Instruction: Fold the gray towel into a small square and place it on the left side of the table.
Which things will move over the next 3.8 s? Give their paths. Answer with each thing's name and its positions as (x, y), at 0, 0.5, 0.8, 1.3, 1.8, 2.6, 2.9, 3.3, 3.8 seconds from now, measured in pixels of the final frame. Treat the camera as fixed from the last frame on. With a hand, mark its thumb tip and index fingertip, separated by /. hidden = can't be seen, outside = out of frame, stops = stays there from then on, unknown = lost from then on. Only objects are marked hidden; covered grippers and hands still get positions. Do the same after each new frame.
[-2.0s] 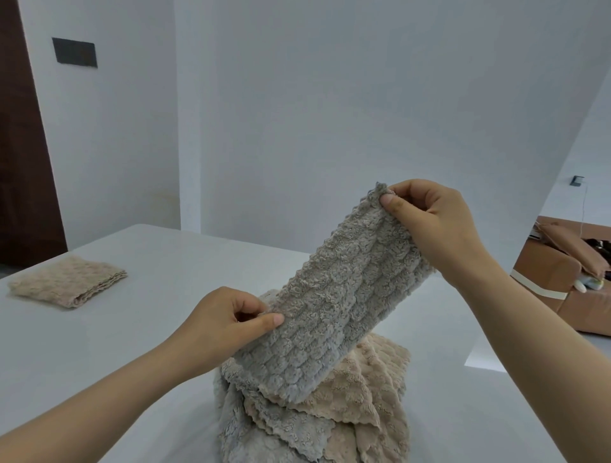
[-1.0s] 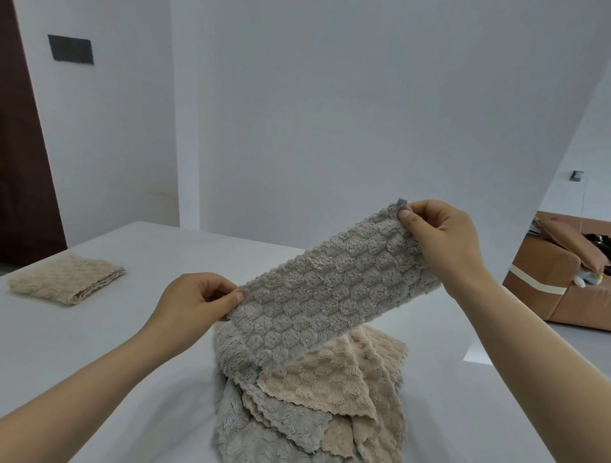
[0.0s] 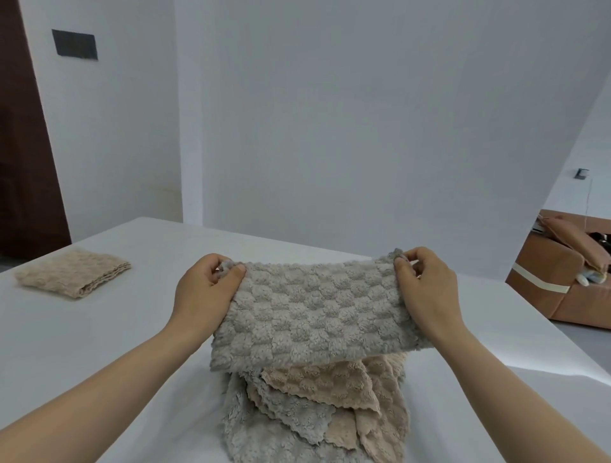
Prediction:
gray textured towel: (320, 312) (324, 318) (321, 328) (310, 343) (305, 354) (291, 349) (279, 331) (270, 327) (263, 328)
left hand: (242, 260)/(240, 272) (288, 266)/(283, 270) (306, 277)/(305, 276) (306, 288)/(311, 284) (304, 295)/(306, 295) (290, 299)/(288, 305) (267, 279)/(264, 286) (245, 272)/(243, 273) (230, 268)/(230, 271)
right hand: (402, 256)/(398, 262) (370, 259)/(372, 267) (340, 273)/(344, 281) (339, 282)/(328, 275) (318, 296)/(323, 287) (311, 300)/(318, 296) (321, 323)/(327, 304) (318, 313)/(330, 319) (283, 309)/(290, 317)

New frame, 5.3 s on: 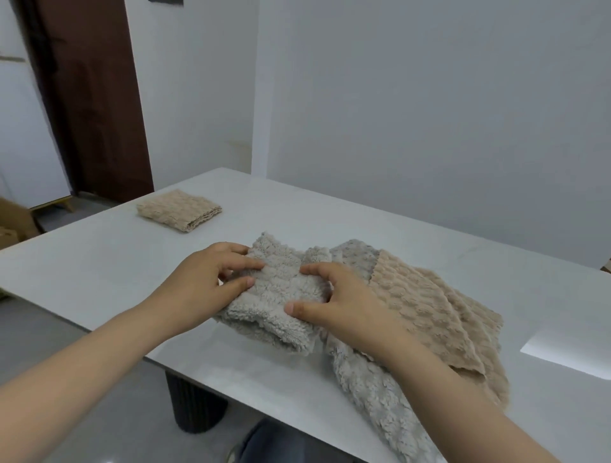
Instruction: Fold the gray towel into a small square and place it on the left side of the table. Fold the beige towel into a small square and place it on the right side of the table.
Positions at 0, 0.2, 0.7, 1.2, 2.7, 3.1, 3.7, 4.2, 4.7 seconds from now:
gray textured towel: (275, 291) (219, 297) (182, 292) (177, 294) (344, 312) stops
beige textured towel: (430, 315) (430, 315) (430, 315) (430, 315) (430, 315) (422, 303) (428, 297) (467, 279) (478, 241)
left hand: (255, 277)/(269, 262) (219, 286)/(234, 271) (198, 290)/(209, 276) (196, 292)/(203, 281) (414, 336)/(413, 318) (403, 341)/(406, 329) (396, 308)/(395, 310) (407, 246)/(410, 249) (427, 171)/(428, 178)
right hand: (285, 301)/(298, 261) (247, 308)/(264, 267) (220, 314)/(240, 276) (217, 319)/(236, 279) (454, 348)/(444, 324) (438, 355)/(427, 326) (465, 332)/(450, 324) (533, 266)/(522, 278) (576, 184)/(561, 199)

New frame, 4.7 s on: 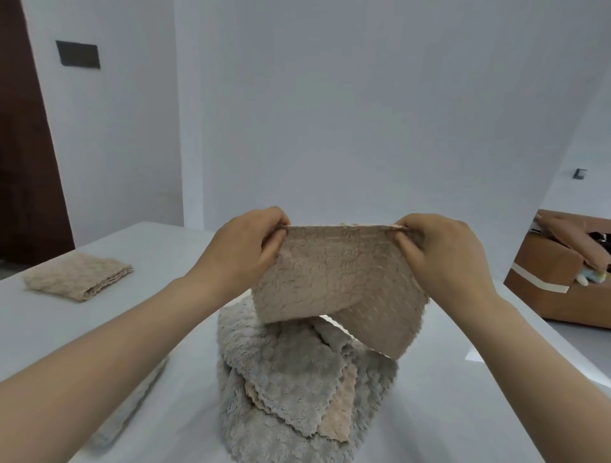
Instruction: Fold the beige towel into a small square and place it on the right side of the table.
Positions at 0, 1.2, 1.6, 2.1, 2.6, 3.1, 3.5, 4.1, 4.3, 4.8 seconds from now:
beige textured towel: (344, 280) (346, 296) (330, 292) (323, 303) (329, 307) (335, 316) (332, 316) (325, 302) (318, 289) (328, 264)
left hand: (282, 226)/(286, 231) (299, 204)/(297, 212) (314, 214)/(312, 217) (320, 239)/(313, 228) (324, 242)/(326, 236) (332, 241)/(337, 242) (335, 239)/(342, 241) (324, 217)/(328, 218) (309, 197)/(313, 199) (294, 172)/(298, 171)
right hand: (398, 227)/(393, 238) (402, 220)/(394, 221) (390, 230)/(380, 235) (370, 252)/(366, 241) (363, 240)/(366, 243) (352, 242)/(355, 251) (351, 238)/(352, 247) (352, 226)/(355, 238) (365, 223)/(373, 236) (373, 192)/(375, 187)

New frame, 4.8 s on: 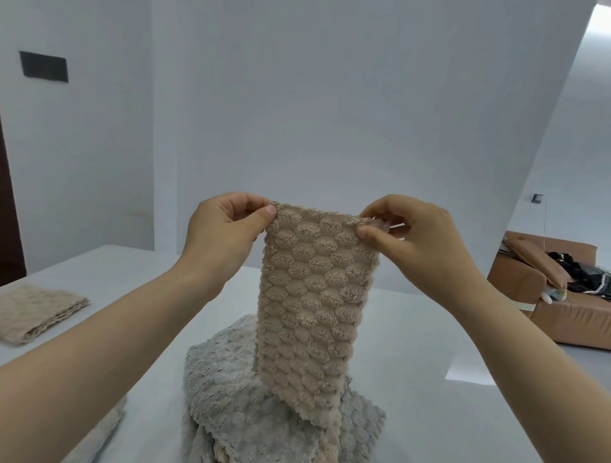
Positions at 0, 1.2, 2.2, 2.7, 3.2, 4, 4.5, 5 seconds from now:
beige textured towel: (310, 305) (308, 338) (326, 324) (338, 316) (344, 309) (323, 319) (303, 313) (281, 320)
left hand: (273, 206)/(278, 205) (318, 236)/(315, 232) (329, 289)/(321, 300) (313, 322)/(295, 332) (275, 339)/(267, 354) (235, 312)/(233, 320) (216, 301)/(213, 317) (204, 280)/(195, 304)
right hand: (358, 228)/(359, 223) (344, 240)/(346, 250) (353, 218)/(353, 227) (373, 212)/(374, 220) (389, 213)/(388, 223) (391, 239)/(389, 249) (368, 244)/(364, 252) (349, 254)/(348, 261)

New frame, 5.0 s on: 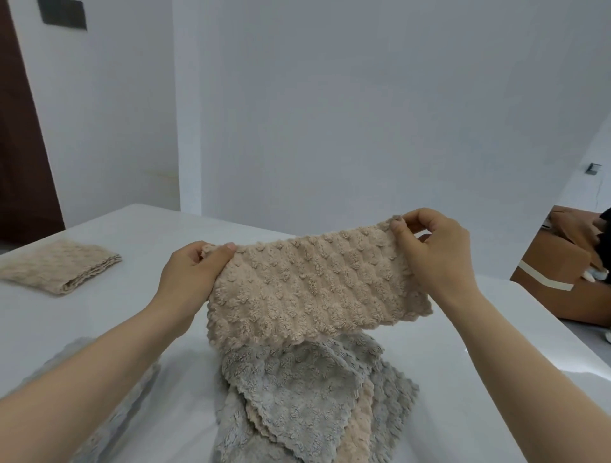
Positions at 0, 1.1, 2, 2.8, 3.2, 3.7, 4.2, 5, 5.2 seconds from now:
beige textured towel: (317, 286) (293, 288) (286, 299) (265, 287) (272, 281) (284, 310) (274, 351) outside outside
left hand: (235, 240)/(226, 266) (288, 235)/(288, 230) (280, 238)/(279, 242) (245, 240)/(263, 245) (259, 264)/(267, 233) (264, 283)/(266, 251) (257, 339)/(250, 293) outside/(317, 398) outside/(359, 425)
right hand: (396, 219)/(395, 226) (309, 236)/(308, 217) (289, 242)/(304, 247) (298, 274)/(337, 283) (300, 266)/(330, 275) (317, 280)/(320, 274) (288, 345)/(299, 320) outside/(364, 440) outside

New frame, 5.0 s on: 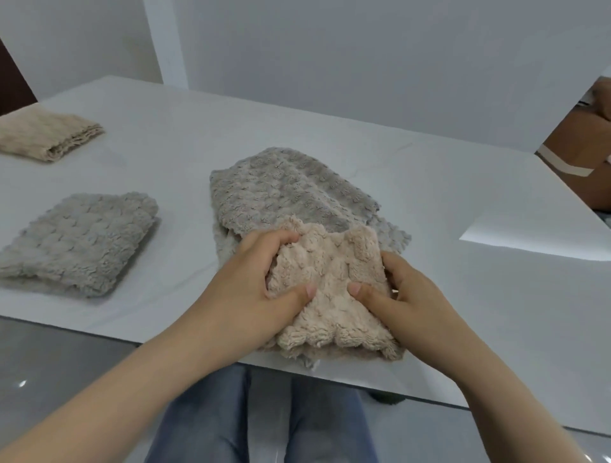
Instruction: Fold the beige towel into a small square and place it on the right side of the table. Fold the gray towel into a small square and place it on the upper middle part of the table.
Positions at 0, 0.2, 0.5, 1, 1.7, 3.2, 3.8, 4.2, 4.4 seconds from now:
beige textured towel: (329, 288) (370, 315) (434, 335) (476, 324) (460, 317) stops
gray textured towel: (286, 196) (286, 196) (286, 196) (286, 196) (286, 196) (291, 212) (283, 187) (285, 145) (262, 106)
left hand: (319, 278)/(307, 226) (358, 305)/(347, 247) (422, 322)/(408, 264) (468, 322)/(450, 266) (437, 297)/(424, 260) (266, 269)/(275, 248) (246, 217)/(250, 212) (212, 105)/(221, 117) (188, 2)/(198, 20)
right hand: (350, 282)/(352, 263) (388, 305)/(389, 287) (449, 324)/(448, 304) (495, 317)/(496, 298) (477, 294)/(482, 256) (297, 278)/(294, 256) (321, 200)/(330, 215) (306, 87)/(316, 103) outside

